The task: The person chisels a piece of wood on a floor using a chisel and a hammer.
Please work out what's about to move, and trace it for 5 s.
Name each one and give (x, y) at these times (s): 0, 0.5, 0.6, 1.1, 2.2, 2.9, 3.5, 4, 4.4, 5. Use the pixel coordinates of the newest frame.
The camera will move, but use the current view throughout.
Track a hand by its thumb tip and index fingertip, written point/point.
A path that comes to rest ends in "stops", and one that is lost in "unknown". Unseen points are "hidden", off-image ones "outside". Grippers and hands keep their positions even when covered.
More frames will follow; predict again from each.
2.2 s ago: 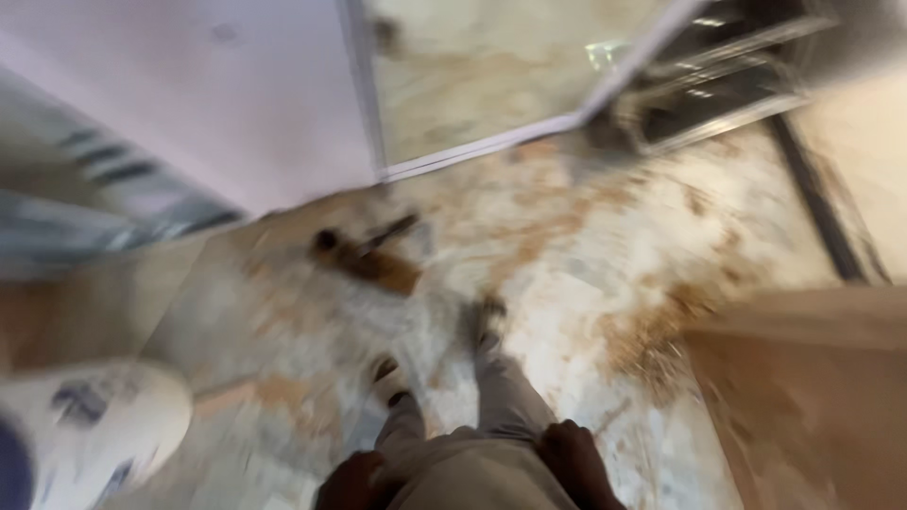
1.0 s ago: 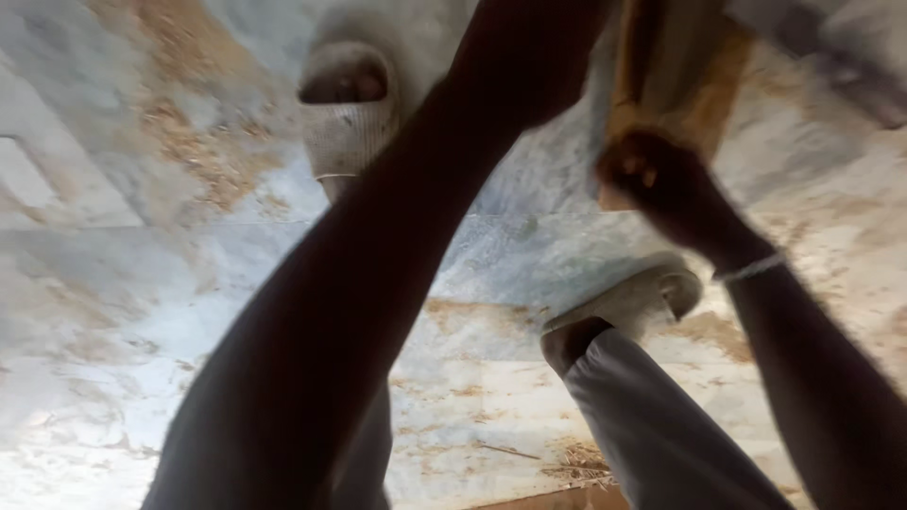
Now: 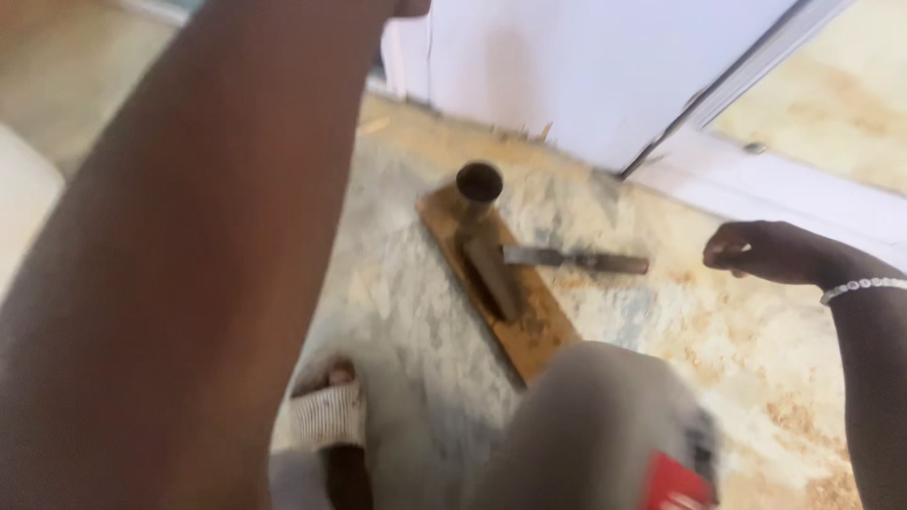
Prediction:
brown wooden plank: (499, 283) (499, 283) (499, 283) (499, 283) (499, 283) (531, 285) (555, 260) (556, 249) stops
rectangular sharpening stone: (492, 276) (492, 276) (492, 276) (492, 276) (492, 276) (529, 266) (559, 234) (560, 222) stops
steel cup: (478, 190) (478, 190) (478, 190) (478, 190) hidden (547, 198) (603, 189) (606, 188) (605, 191) (688, 250)
wide chisel with wooden handle: (574, 259) (574, 259) (574, 259) (574, 259) (574, 259) (610, 256) (632, 253) (626, 258) stops
left hand: (473, 65)/(470, 38) (491, 87)/(495, 76) (518, 80)/(528, 60) (702, 159)/(706, 128) (680, 49)/(646, 61) (505, 261)/(493, 239) (539, 242)/(536, 220) (530, 227)/(534, 210) (518, 227)/(518, 226) (528, 264)/(498, 233)
right hand: (708, 261)/(712, 259) (768, 294)/(753, 286) (779, 299)/(768, 295) outside (820, 374)/(825, 355) (515, 361)/(569, 319) (505, 324)/(576, 314) (542, 295)/(602, 279) (581, 196)/(629, 179) (660, 255)/(713, 241)

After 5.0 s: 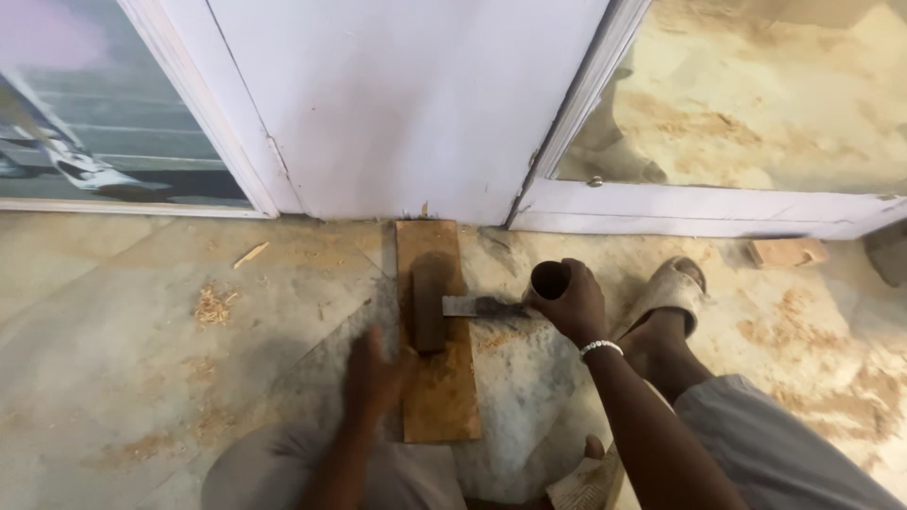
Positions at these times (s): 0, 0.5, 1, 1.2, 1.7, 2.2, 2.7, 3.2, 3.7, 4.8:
brown wooden plank: (435, 329) (421, 348) (387, 344) (410, 319) stops
rectangular sharpening stone: (428, 306) (412, 337) (380, 330) (396, 302) stops
steel cup: (548, 283) (520, 286) (531, 275) stops
wide chisel with wooden handle: (503, 307) (503, 307) (503, 307) (503, 307) (503, 307) (487, 322) (476, 327) (524, 323) (431, 329) (401, 324)
left hand: (415, 354)/(373, 329) (467, 438)/(388, 387) (422, 414)/(353, 392) (443, 285)/(407, 254) (544, 284)/(533, 266) (398, 273)/(380, 262) (386, 267)/(376, 258) (402, 266)/(393, 256) (428, 303)/(439, 304) (432, 301)/(440, 287)
right hand: (528, 296)/(566, 263) (504, 304)/(536, 259) (466, 384)/(479, 339) (446, 443)/(446, 403) (459, 433)/(449, 414) (484, 353)/(481, 314) (476, 343)/(471, 312) (530, 302)/(529, 324) (453, 306)/(446, 327) (411, 283)/(422, 272)

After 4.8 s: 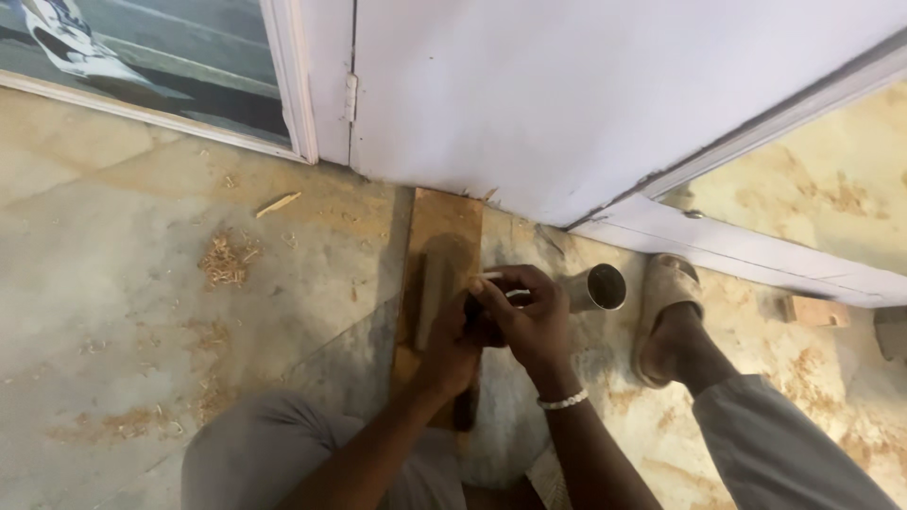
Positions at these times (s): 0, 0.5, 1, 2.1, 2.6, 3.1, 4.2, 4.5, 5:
steel cup: (595, 289) (595, 289) (595, 289) (595, 289) (601, 286) (597, 297) (399, 256) (248, 255) (218, 239)
wide chisel with wooden handle: (475, 347) (477, 322) (493, 324) (724, 317) (682, 292) (710, 306) (563, 283) (373, 292) (180, 221)
left hand: (493, 310)/(498, 290) (472, 288)/(479, 284) (465, 284)/(467, 276) (463, 288)/(461, 275) (600, 330)/(586, 253) (489, 298)/(477, 264) (417, 283)/(380, 214) (271, 271)/(208, 211) (264, 233)/(152, 199)
right hand: (478, 286)/(489, 272) (533, 326)/(539, 307) (465, 354)/(459, 339) (650, 302)/(646, 295) (618, 300)/(617, 300) (626, 303)/(630, 304) (560, 271)/(555, 259) (412, 269)/(407, 255) (244, 238)/(257, 237)

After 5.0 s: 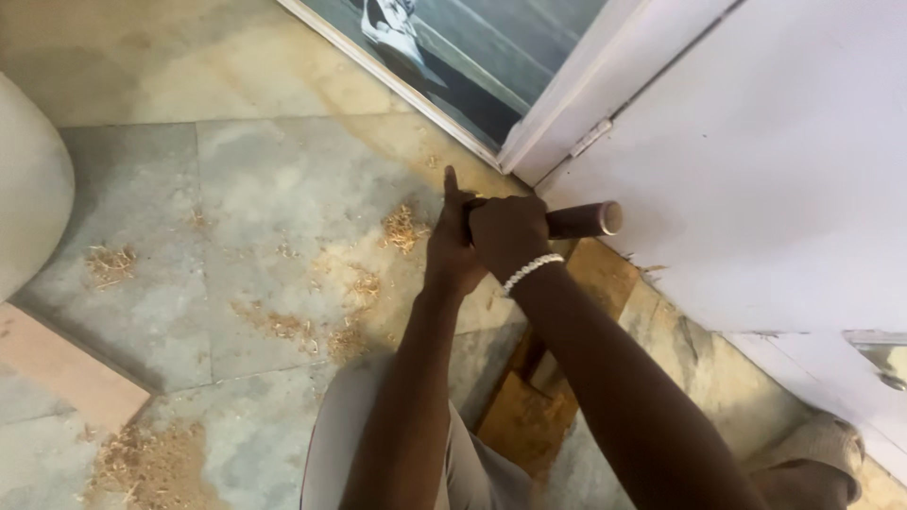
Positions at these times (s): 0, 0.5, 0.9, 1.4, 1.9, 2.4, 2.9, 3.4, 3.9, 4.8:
steel cup: (472, 222) (502, 219) (502, 219) (502, 219) (502, 219) (502, 219) (517, 222) (594, 312) (595, 329) (532, 232)
wide chisel with wooden handle: (546, 224) (726, 395) (671, 403) (689, 384) (694, 396) (802, 446) (804, 452) (792, 464) (793, 469) (729, 437)
left hand: (506, 235)/(447, 169) (522, 257)/(475, 177) (611, 436)/(595, 358) (637, 404)/(618, 328) (626, 412)/(632, 329) (513, 260)/(466, 190) (532, 242)/(510, 194) (587, 332)/(614, 278) (582, 346)/(618, 306) (540, 253)/(526, 198)
right hand: (487, 230)/(494, 234) (639, 349)/(620, 326) (629, 391)/(621, 370) (630, 367)/(635, 338) (643, 364)/(644, 340) (704, 423)/(692, 379) (721, 430)/(713, 375) (710, 442)/(700, 391) (710, 446)/(701, 396) (652, 423)/(641, 388)

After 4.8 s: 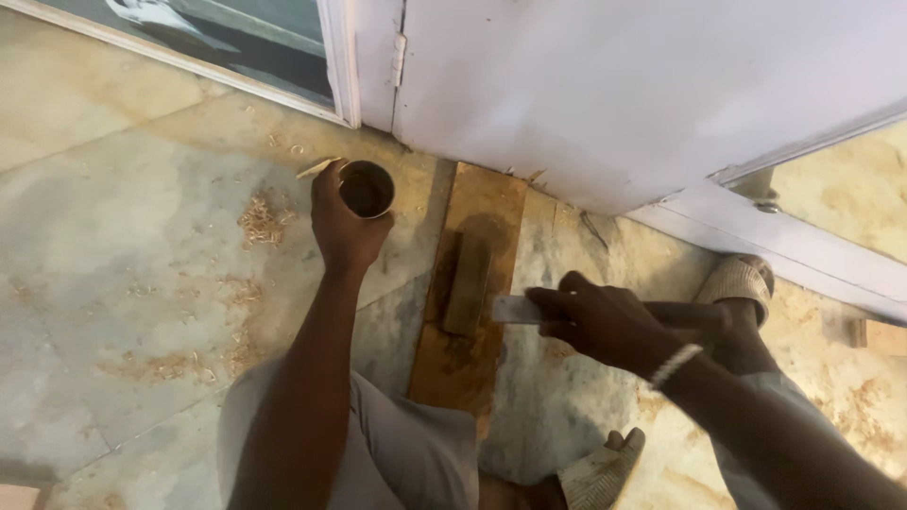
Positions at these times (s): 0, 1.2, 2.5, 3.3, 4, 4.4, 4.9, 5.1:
wide chisel with wooden handle: (609, 315) (567, 274) (567, 297) (563, 324) (558, 290) (571, 318) (575, 327) (575, 280)
left hand: (387, 209)/(342, 160) (497, 303)/(485, 248) (498, 322)/(490, 265) (483, 353)/(475, 290) (467, 333)/(480, 269) (470, 343)/(489, 290) (485, 357)/(488, 286) (499, 328)/(485, 255)
right hand: (540, 331)/(526, 302) (505, 273)/(497, 244) (504, 286)/(500, 260) (496, 315)/(491, 291) (495, 283)/(490, 258) (504, 316)/(491, 292) (506, 312)/(496, 286) (512, 276)/(505, 250)

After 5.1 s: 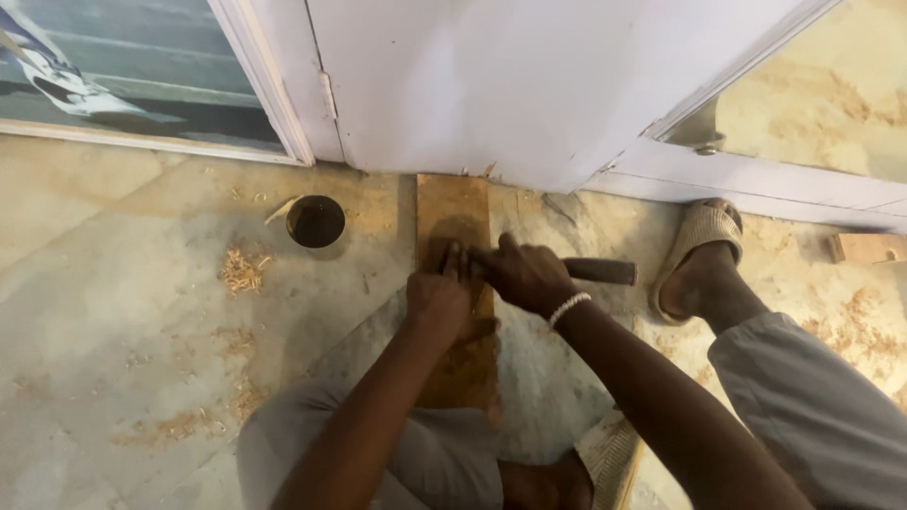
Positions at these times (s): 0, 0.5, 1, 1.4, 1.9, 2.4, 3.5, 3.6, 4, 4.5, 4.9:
wide chisel with wooden handle: (544, 266) (550, 292) (525, 292) (532, 270) (528, 262) (531, 262) (527, 280) (531, 321) (530, 270) (534, 275) (542, 263)
left hand: (484, 328)/(457, 262) (506, 346)/(472, 276) (461, 336)/(438, 274) (486, 298)/(449, 247) (481, 317)/(450, 258) (470, 307)/(446, 247) (462, 348)/(447, 276) (444, 372)/(449, 309) (453, 344)/(444, 272) (468, 311)/(447, 265) (473, 328)/(457, 261)
right hand: (483, 275)/(472, 253) (484, 299)/(481, 285) (465, 297)/(463, 276) (473, 266)/(467, 241) (469, 269)/(457, 248) (468, 267)/(457, 241) (474, 284)/(456, 259) (472, 328)/(456, 305) (473, 284)/(454, 259) (479, 282)/(457, 262) (492, 270)/(463, 249)

